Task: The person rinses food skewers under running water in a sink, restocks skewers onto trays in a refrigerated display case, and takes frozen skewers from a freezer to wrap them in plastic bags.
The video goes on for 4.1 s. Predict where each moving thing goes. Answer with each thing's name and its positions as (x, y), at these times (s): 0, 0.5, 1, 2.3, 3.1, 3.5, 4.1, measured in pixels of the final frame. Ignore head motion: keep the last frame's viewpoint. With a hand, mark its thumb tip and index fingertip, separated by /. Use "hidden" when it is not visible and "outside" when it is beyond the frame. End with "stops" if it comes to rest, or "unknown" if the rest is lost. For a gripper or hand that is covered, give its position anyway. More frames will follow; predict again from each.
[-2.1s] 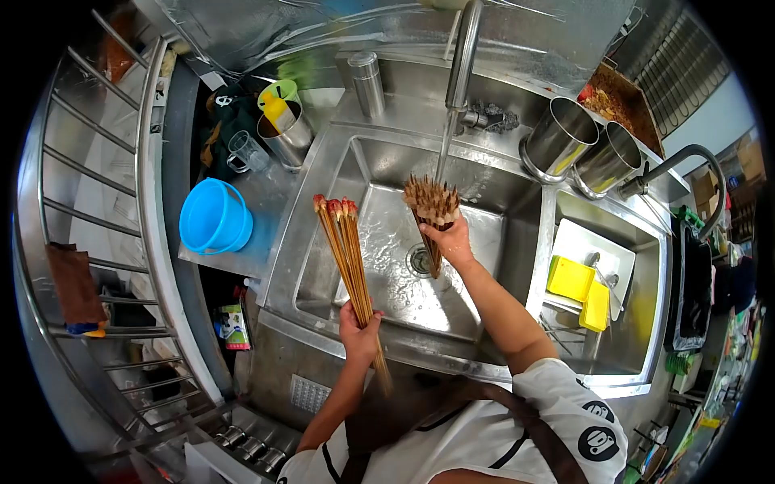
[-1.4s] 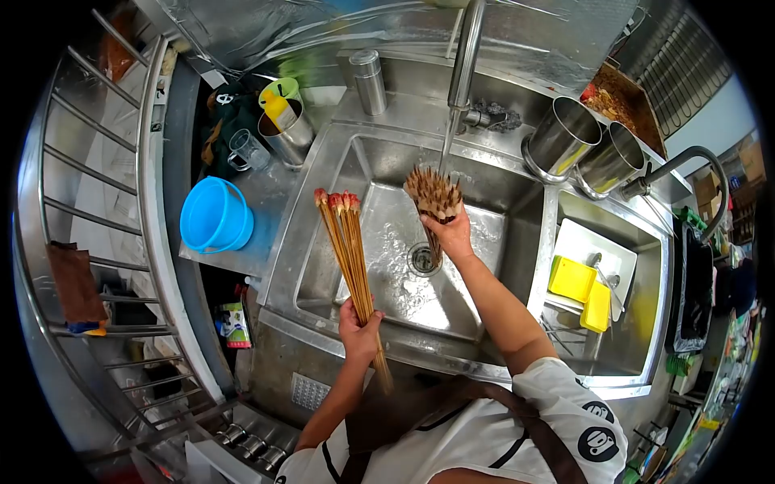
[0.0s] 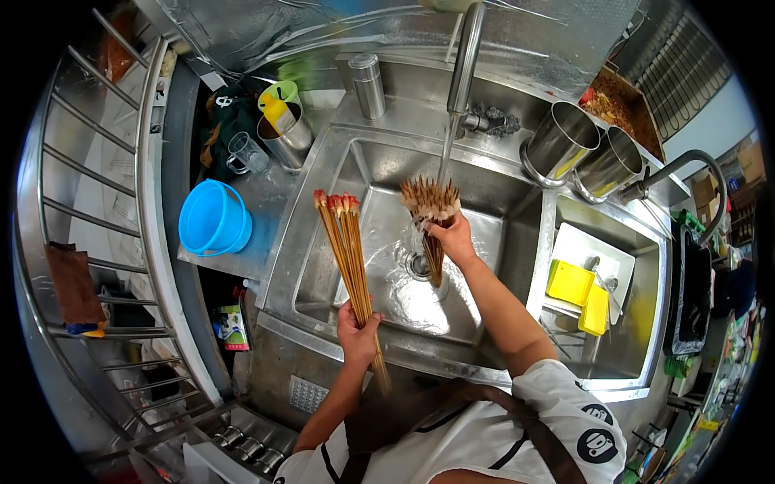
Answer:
bundle of red-tipped meat skewers: (352, 271) (381, 267) (409, 260) (353, 261) (335, 257) stops
bundle of pale-tipped meat skewers: (431, 230) (446, 239) (478, 254) (437, 239) (431, 235) (436, 232) (446, 229)
left hand: (375, 314)/(359, 297) (388, 315)/(385, 296) (393, 319)/(383, 295) (342, 318)/(333, 297) (341, 319)/(325, 306) stops
right hand: (425, 226)/(434, 207) (443, 238)/(453, 220) (480, 251)/(487, 241) (433, 236)/(441, 220) (427, 229)/(435, 212) (433, 225)/(441, 208) (445, 229)/(451, 213)

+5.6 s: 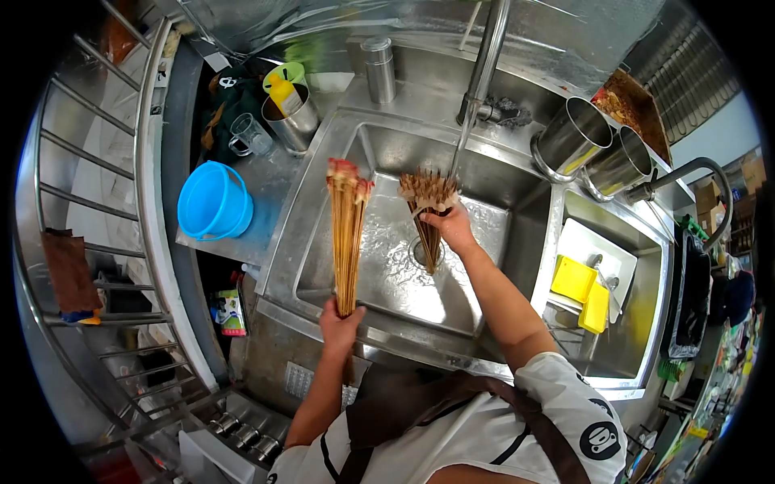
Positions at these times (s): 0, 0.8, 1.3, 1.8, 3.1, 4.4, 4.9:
bundle of red-tipped meat skewers: (346, 252) (403, 237) (401, 234) (403, 234) (398, 219) (405, 225) (408, 228)
bundle of pale-tipped meat skewers: (429, 221) (433, 231) (430, 230) (434, 232) (441, 228) stops
left hand: (360, 309)/(346, 298) (436, 267)/(423, 256) (429, 264)/(420, 253) (428, 264)/(421, 253) (424, 254)/(412, 247) (435, 245)/(423, 238) (437, 246)/(427, 237)
right hand: (422, 216)/(429, 194) (437, 194)/(442, 185) (431, 195)/(433, 183) (429, 204)/(438, 189) (448, 204)/(450, 193) (444, 209)/(445, 198) (438, 208)/(440, 194)

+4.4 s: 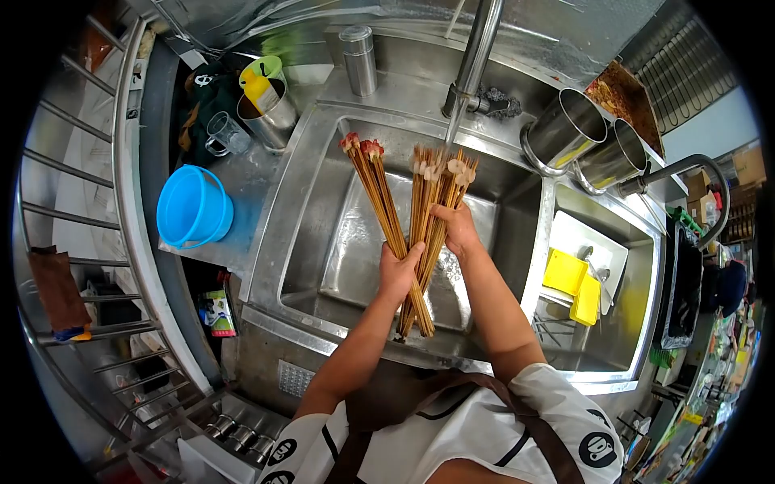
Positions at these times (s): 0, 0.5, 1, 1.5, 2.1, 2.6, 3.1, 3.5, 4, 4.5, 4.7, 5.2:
bundle of red-tipped meat skewers: (390, 226) (393, 228) (396, 223) (401, 219) (412, 248) (404, 257) (395, 254) (400, 253) (407, 263) (412, 264) (414, 261) (398, 254)
bundle of pale-tipped meat skewers: (427, 232) (427, 232) (430, 232) (436, 229) (434, 227) (424, 251) (417, 253) (425, 254) (433, 268) (442, 266) (447, 266) (437, 254)
left hand: (422, 246)/(409, 239) (424, 247)/(413, 237) (418, 239)/(412, 232) (429, 248)/(416, 231) (443, 271)/(437, 256) (437, 282)/(436, 270) (430, 287)/(426, 269) (437, 285)/(433, 270) (444, 302)/(439, 284) (454, 308)/(437, 284) (450, 306)/(433, 279) (439, 297)/(421, 266)
right hand: (430, 208)/(431, 195) (424, 208)/(426, 192) (428, 203)/(431, 193) (439, 203)/(438, 191) (423, 203)/(462, 177) (420, 204)/(424, 197) (420, 202)/(423, 195) (428, 200)/(432, 189) (429, 215)/(434, 203) (436, 232)/(447, 209) (449, 231)/(432, 220) (446, 212)/(440, 203)

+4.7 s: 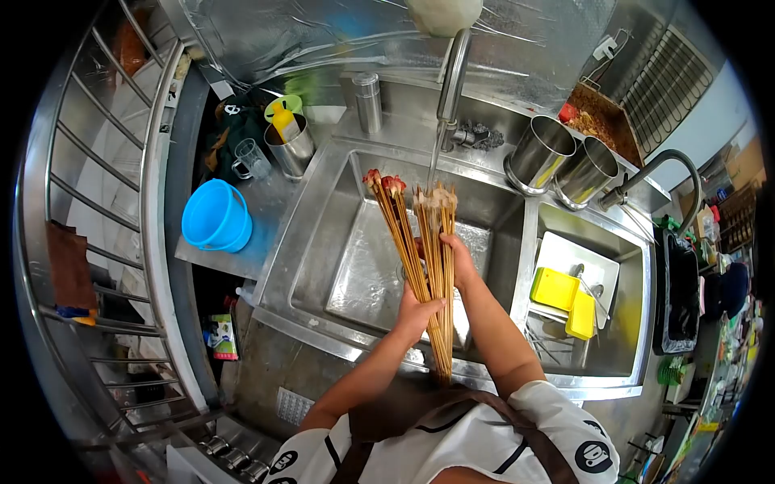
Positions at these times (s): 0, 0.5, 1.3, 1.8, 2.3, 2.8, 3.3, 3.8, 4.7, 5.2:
bundle of red-tipped meat skewers: (411, 260) (397, 255) (409, 228) (409, 250) (399, 255) (374, 256) (390, 239) (388, 227) (390, 197) (397, 201)
bundle of pale-tipped meat skewers: (440, 266) (431, 256) (426, 248) (419, 263) (414, 286) (413, 253) (439, 224) (432, 234) (432, 223) (431, 215)
left hand: (443, 299)/(428, 277) (433, 292)/(417, 266) (397, 303)/(392, 266) (381, 318)/(379, 283) (391, 312)/(381, 288) (400, 291)/(389, 279) (417, 273)/(402, 254) (417, 252)/(402, 237) (421, 227)/(403, 208) (426, 222)/(407, 206)
right hand: (440, 236)/(427, 231) (438, 220)/(433, 215) (472, 175)/(474, 168) (422, 213)/(421, 212) (414, 224)/(420, 217) (427, 240)/(438, 245) (432, 231)/(435, 213) (421, 248)/(423, 234) (428, 236)/(430, 219) (427, 222)/(431, 205)

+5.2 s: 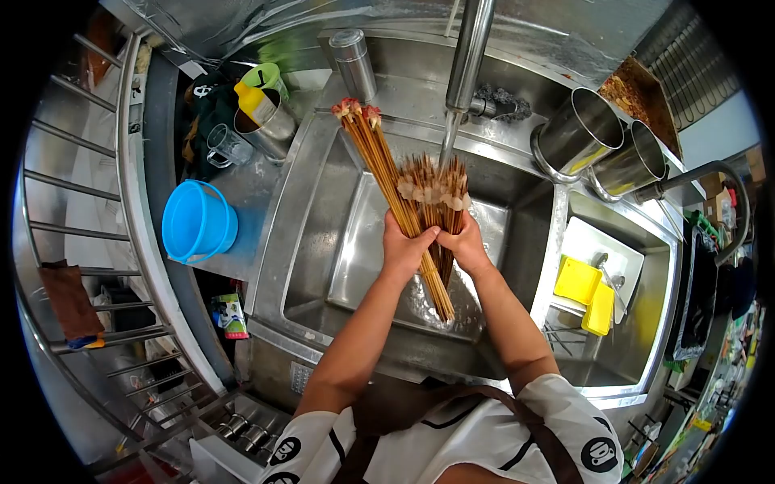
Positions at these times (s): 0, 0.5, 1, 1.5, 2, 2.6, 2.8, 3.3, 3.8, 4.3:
bundle of red-tipped meat skewers: (395, 200) (396, 205) (394, 210) (400, 220) (397, 220) (399, 235) (406, 235) (396, 238) (394, 261) (362, 326)
bundle of pale-tipped meat skewers: (438, 218) (442, 231) (441, 230) (442, 236) (437, 233) (436, 236) (433, 235) (425, 242) (425, 263) (480, 318)
left hand: (432, 227)/(408, 205) (428, 235)/(414, 211) (426, 229)/(409, 208) (424, 238)/(417, 216) (421, 238)/(412, 216) (427, 259)/(412, 236) (435, 263)/(419, 238) (431, 263)/(416, 246) (436, 279)/(416, 259) (383, 330)/(376, 328)
right hand: (434, 229)/(439, 203) (441, 239)/(443, 219) (434, 234)/(442, 210) (439, 244)/(434, 224) (433, 240)/(433, 219) (433, 224)/(439, 208) (433, 212)/(441, 195) (481, 106)/(516, 98) (435, 330)/(427, 308) (478, 353)/(483, 350)

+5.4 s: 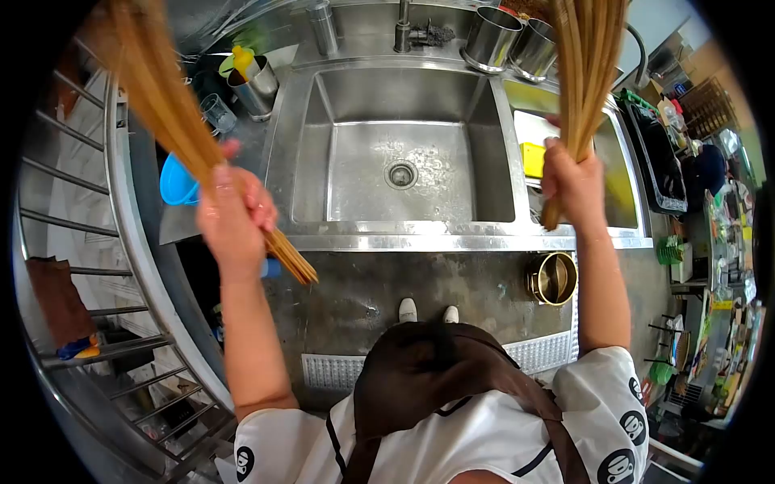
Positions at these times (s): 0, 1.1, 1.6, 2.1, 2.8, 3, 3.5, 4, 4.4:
bundle of red-tipped meat skewers: (176, 121) (637, 210) (694, 277) (701, 288) (707, 293) (710, 274) (716, 259) (719, 232) (712, 201)
bundle of pale-tipped meat skewers: (584, 79) (644, 233) (692, 287) (699, 297) (702, 306) (706, 283) (716, 253) (718, 229) (710, 199)
left hand: (224, 168)/(248, 152) (633, 270)/(639, 250) (682, 310)/(686, 298) (694, 309)/(696, 301) (707, 303)/(708, 297) (709, 284)/(710, 279) (713, 273)/(714, 267) (716, 248)/(716, 242) (711, 217)/(710, 212)
right hand: (547, 145)/(543, 132) (628, 292)/(642, 266) (659, 349)/(679, 339) (678, 335)/(693, 325) (704, 346)/(701, 350) (709, 346)/(705, 351) (713, 287)/(715, 286) (721, 262)/(722, 259) (715, 230)/(716, 227)

